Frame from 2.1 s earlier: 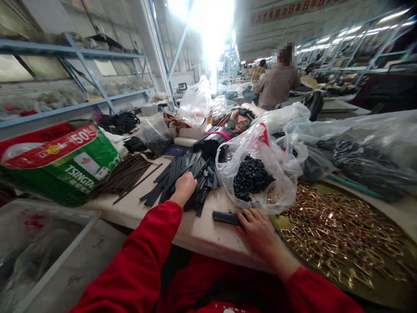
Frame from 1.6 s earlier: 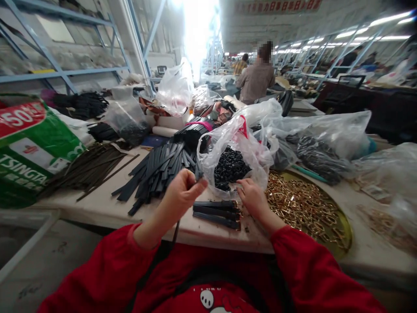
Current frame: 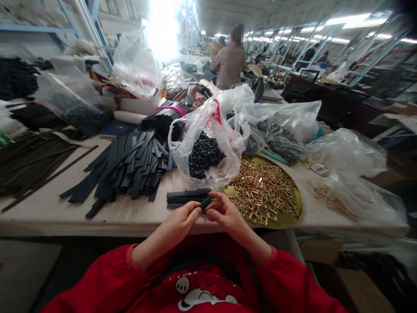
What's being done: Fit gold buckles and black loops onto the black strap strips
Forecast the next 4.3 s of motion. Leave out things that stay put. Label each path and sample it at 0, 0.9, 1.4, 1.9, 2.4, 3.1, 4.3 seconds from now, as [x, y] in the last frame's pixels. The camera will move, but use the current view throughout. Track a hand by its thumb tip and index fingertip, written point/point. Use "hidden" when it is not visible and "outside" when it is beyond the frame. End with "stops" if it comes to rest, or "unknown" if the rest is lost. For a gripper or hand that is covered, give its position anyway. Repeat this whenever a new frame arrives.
black strap strip: [205, 204] [205, 197] [201, 199] [201, 213] [208, 210] [209, 217] [194, 184]
gold buckle: hidden [210, 208] [208, 205] [205, 210] [203, 210] [200, 219] hidden
left hand: [201, 210]/[204, 210] [210, 204]/[206, 208] [201, 206]/[201, 213] [204, 220]/[202, 230] [204, 217]/[202, 225] [204, 224]/[202, 233] [196, 188]/[196, 194]
right hand: [212, 207]/[211, 196] [209, 207]/[212, 208] [210, 203]/[211, 201] [208, 211]/[206, 210] [204, 214]/[206, 216] [205, 218]/[208, 219] [204, 168]/[204, 171]

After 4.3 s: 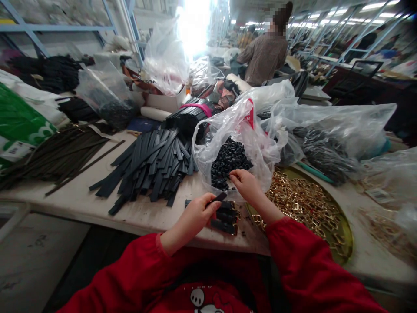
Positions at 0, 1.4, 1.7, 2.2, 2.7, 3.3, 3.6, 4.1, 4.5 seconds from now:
black strap strip: [219, 198] [227, 240] [225, 244] [226, 254] [226, 268] [213, 214] [207, 213] hidden hidden
black strap strip: hidden hidden hidden hidden hidden hidden hidden [214, 254] [200, 240]
left hand: [221, 205]/[220, 209] [227, 240]/[222, 228] [228, 245]/[224, 239] [229, 263]/[229, 256] [230, 280]/[232, 263] [201, 196]/[201, 189] [165, 172]/[160, 171] [215, 238]/[204, 246] [216, 219]/[218, 199]
right hand: [230, 178]/[229, 181] [234, 241]/[226, 236] [233, 248]/[235, 247] [232, 251]/[231, 250] [234, 267]/[231, 266] [227, 214]/[229, 210] [226, 215]/[230, 207] [212, 235]/[209, 217] [232, 174]/[231, 172]

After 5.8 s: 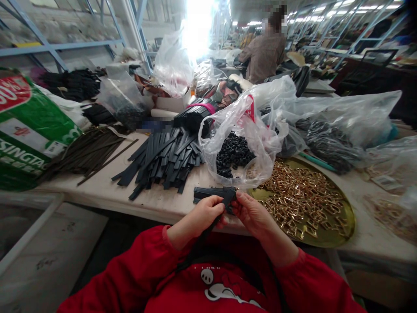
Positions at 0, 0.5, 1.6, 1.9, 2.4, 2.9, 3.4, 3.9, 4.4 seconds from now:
black strap strip: [220, 211] [227, 210] [239, 207] [238, 197] [225, 198] [228, 195] [229, 208] [234, 207] [233, 208]
gold buckle: hidden hidden hidden [256, 193] [234, 200] [232, 206] [234, 203] [229, 207] [224, 211]
small black loop: [234, 197] [229, 209] hidden hidden hidden hidden hidden hidden hidden
left hand: [227, 206]/[230, 208] [227, 212]/[224, 221] [234, 214]/[233, 220] [235, 203]/[235, 209] [234, 201]/[228, 207] [232, 203]/[229, 207] [226, 215]/[226, 221] [231, 215]/[228, 220] [230, 216]/[226, 222]
right hand: [237, 193]/[236, 196] [231, 209]/[231, 206] [274, 183]/[268, 178] [259, 191]/[256, 184] [238, 200]/[238, 197] [233, 208]/[235, 201] [239, 204]/[241, 200] [232, 210]/[235, 208] [233, 211]/[233, 216]

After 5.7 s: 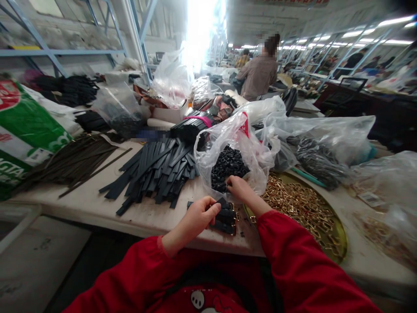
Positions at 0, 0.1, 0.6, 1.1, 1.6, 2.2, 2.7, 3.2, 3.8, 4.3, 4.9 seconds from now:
black strap strip: [220, 203] [217, 203] [220, 216] [224, 223] [227, 229] [226, 237] [226, 243] [229, 248] [202, 216] [200, 210] hidden
small black loop: hidden [226, 183] [228, 211] [228, 220] hidden hidden hidden hidden hidden hidden hidden
left hand: [221, 205]/[217, 212] [218, 204]/[216, 212] [221, 219]/[221, 220] [224, 227]/[222, 235] [222, 229]/[219, 219] [227, 243]/[225, 239] [230, 248]/[226, 245] [230, 256]/[228, 259] [192, 190]/[190, 189] [172, 168]/[170, 167] [208, 187]/[206, 192]
right hand: [229, 187]/[228, 184] [227, 186]/[227, 182] [224, 218]/[226, 216] [229, 223]/[229, 218] [237, 220]/[227, 226] [233, 232]/[235, 237] [231, 241]/[229, 241] [234, 245]/[230, 246] [216, 223]/[214, 211] [212, 218]/[212, 204] [239, 164]/[237, 159]

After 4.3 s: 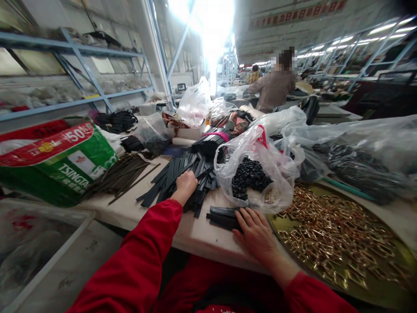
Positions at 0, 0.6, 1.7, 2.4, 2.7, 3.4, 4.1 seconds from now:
black strap strip: hidden [213, 227] [226, 252] [244, 219] [244, 225] [252, 231] [255, 215]
small black loop: hidden hidden hidden [250, 215] [247, 224] hidden hidden
left hand: [196, 179]/[194, 178] [230, 195]/[229, 199] [237, 227]/[244, 222] [247, 222]/[248, 233] [247, 229]/[247, 243] [248, 237]/[251, 242] [253, 222]/[253, 230]
right hand: [236, 228]/[235, 213] [259, 175]/[257, 170] [249, 189]/[249, 185] [254, 212]/[255, 217] [249, 224]/[248, 221] [276, 223]/[274, 223] [276, 224]/[278, 228]

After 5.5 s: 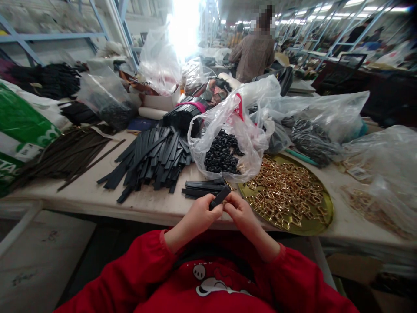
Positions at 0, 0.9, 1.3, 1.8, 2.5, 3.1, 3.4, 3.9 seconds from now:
black strap strip: [220, 197] [220, 206] [227, 205] [226, 206] [221, 201] [214, 182] [219, 188] [216, 202]
gold buckle: [225, 202] [226, 202] [219, 206] [216, 207] hidden hidden hidden hidden
small black loop: hidden hidden hidden hidden hidden [228, 169] [224, 184] [218, 201]
left hand: [221, 206]/[221, 209] [219, 213]/[222, 217] [222, 214]/[220, 217] [221, 211]/[217, 217] [220, 206]/[215, 201] [215, 185]/[213, 191] [218, 191]/[218, 197] [215, 207]/[219, 197]
right hand: [224, 204]/[221, 206] [228, 206]/[228, 201] [224, 209]/[225, 210] [224, 208]/[225, 211] [218, 207]/[217, 210] [226, 168]/[230, 173] [225, 180]/[227, 189] [221, 200]/[221, 199]

